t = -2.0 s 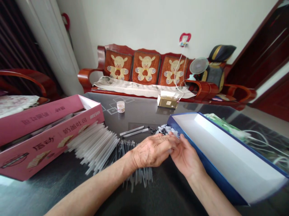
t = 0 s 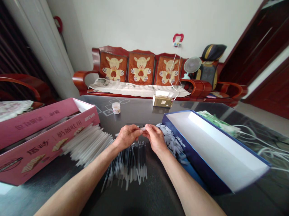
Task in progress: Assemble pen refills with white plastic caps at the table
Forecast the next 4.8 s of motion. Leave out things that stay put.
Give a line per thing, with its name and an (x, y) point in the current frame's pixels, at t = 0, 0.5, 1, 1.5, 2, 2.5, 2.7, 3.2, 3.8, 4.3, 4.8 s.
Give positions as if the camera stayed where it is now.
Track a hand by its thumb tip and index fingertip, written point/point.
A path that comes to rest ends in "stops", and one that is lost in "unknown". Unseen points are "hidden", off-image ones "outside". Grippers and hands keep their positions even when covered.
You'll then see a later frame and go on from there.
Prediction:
translucent white pen: (141, 130) (140, 129) (141, 129) (141, 130) (138, 130) (139, 130) (138, 129) (141, 127) (131, 124) (96, 129) hidden
left hand: (143, 130)/(140, 135) (142, 131)/(140, 133) (143, 131)/(142, 134) (145, 130)/(141, 137) (138, 130)/(139, 129) (139, 131)/(140, 131) (138, 131)/(139, 136) (141, 130)/(139, 130) (133, 124)/(131, 126) (99, 129)/(97, 132) (87, 128)/(85, 130)
right hand: (147, 125)/(146, 127) (146, 124)/(145, 125) (147, 124)/(146, 125) (148, 124)/(145, 125) (142, 130)/(141, 133) (144, 130)/(140, 130) (143, 131)/(138, 130) (145, 123)/(145, 127) (148, 128)/(146, 124) (141, 135)/(137, 131) (140, 135)/(137, 132)

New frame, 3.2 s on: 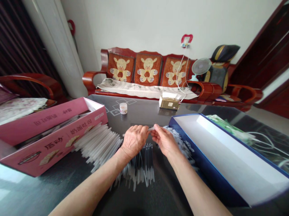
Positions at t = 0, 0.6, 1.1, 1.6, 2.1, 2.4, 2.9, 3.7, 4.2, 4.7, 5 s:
translucent white pen: (149, 129) (139, 125) (106, 129) hidden hidden hidden hidden hidden hidden hidden hidden
translucent white pen: hidden (141, 133) (141, 133) (141, 133) (141, 133) (141, 133) (141, 133) (136, 120) (131, 125) (130, 127) (129, 128)
left hand: (150, 132)/(147, 132) (141, 126)/(139, 127) (108, 129)/(106, 132) (97, 127)/(95, 129) (138, 137)/(138, 135) (133, 135)/(133, 134) (120, 124)/(122, 124) (134, 121)/(133, 119) (141, 125)/(142, 123) (143, 129)/(144, 128) (142, 129)/(142, 129)
right hand: (154, 125)/(154, 129) (156, 131)/(154, 126) (149, 136)/(145, 133) (148, 137)/(144, 133) (148, 137)/(146, 131) (162, 129)/(159, 128) (159, 129)/(158, 130) (140, 129)/(139, 128) (150, 122)/(147, 122) (148, 125)/(147, 127) (147, 126)/(147, 124)

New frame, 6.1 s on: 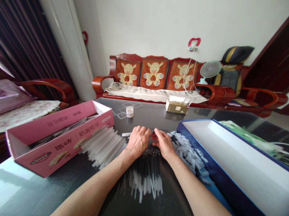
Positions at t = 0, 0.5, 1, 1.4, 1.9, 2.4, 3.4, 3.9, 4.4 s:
translucent white pen: (137, 134) (137, 134) (137, 135) (136, 134) (136, 135) (137, 134) (136, 134) (133, 133) (137, 126)
left hand: (149, 134)/(148, 135) (149, 134)/(148, 136) (148, 134)/(148, 136) (148, 135)/(148, 136) (148, 135)/(147, 136) (148, 134)/(148, 134) (151, 135)/(151, 132) (150, 133)/(146, 135) (148, 130)/(152, 128)
right hand: (155, 130)/(153, 131) (155, 130)/(152, 133) (154, 130)/(151, 134) (155, 130)/(152, 133) (155, 129)/(152, 134) (163, 133)/(160, 132) (155, 131)/(153, 133) (154, 135)/(150, 131) (176, 157)/(172, 156)

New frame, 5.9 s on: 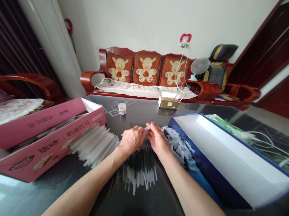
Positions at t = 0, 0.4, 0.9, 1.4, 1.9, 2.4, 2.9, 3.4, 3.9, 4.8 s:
translucent white pen: (145, 130) (147, 131) (150, 132) (147, 130) (100, 123) hidden hidden hidden hidden hidden
left hand: (146, 132)/(142, 134) (148, 134)/(144, 137) (152, 134)/(150, 144) (145, 132)/(144, 132) (101, 122)/(101, 123) (120, 128)/(120, 129) (130, 129)/(129, 131) (132, 133)/(131, 135) (134, 129)/(134, 132) (142, 129)/(141, 128)
right hand: (152, 125)/(152, 125) (150, 125)/(148, 127) (154, 123)/(153, 127) (157, 125)/(155, 125) (147, 130)/(147, 127) (147, 130)/(146, 127) (153, 129)/(152, 127) (163, 136)/(164, 137) (154, 128)/(151, 125) (148, 127)/(147, 126)

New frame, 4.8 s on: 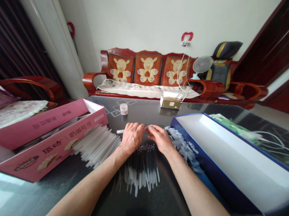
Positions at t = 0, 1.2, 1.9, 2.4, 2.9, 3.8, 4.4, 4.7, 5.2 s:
right hand: (149, 127)/(148, 127) (150, 127)/(148, 130) (149, 129)/(148, 128) (149, 130)/(148, 128) (149, 130)/(148, 130) (162, 125)/(161, 124) (158, 132)/(155, 131) (149, 131)/(147, 130) (153, 131)/(150, 126)

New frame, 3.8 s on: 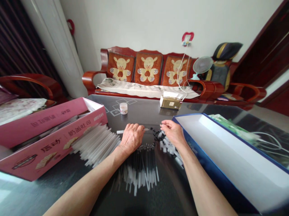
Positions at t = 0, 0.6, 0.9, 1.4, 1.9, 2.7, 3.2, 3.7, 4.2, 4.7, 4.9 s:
translucent white pen: (132, 131) (133, 131) (133, 131) (128, 130) (130, 125) (144, 122) (148, 130) (147, 131) (152, 131) (133, 121) (108, 116)
left hand: (145, 131)/(143, 131) (145, 132)/(143, 131) (144, 132)/(143, 131) (145, 130)/(142, 131) (141, 127)/(144, 125) (137, 118)/(134, 118) (147, 131)/(144, 135) (149, 134)/(146, 134) (153, 133)/(154, 142) (135, 123)/(133, 124) (112, 118)/(110, 121)
right hand: (162, 125)/(161, 124) (158, 132)/(155, 131) (149, 131)/(147, 129) (153, 131)/(150, 125) (169, 151)/(167, 151) (157, 123)/(156, 126) (157, 123)/(159, 121) (150, 125)/(150, 127) (156, 123)/(154, 127) (152, 128)/(149, 127) (153, 127)/(149, 127)

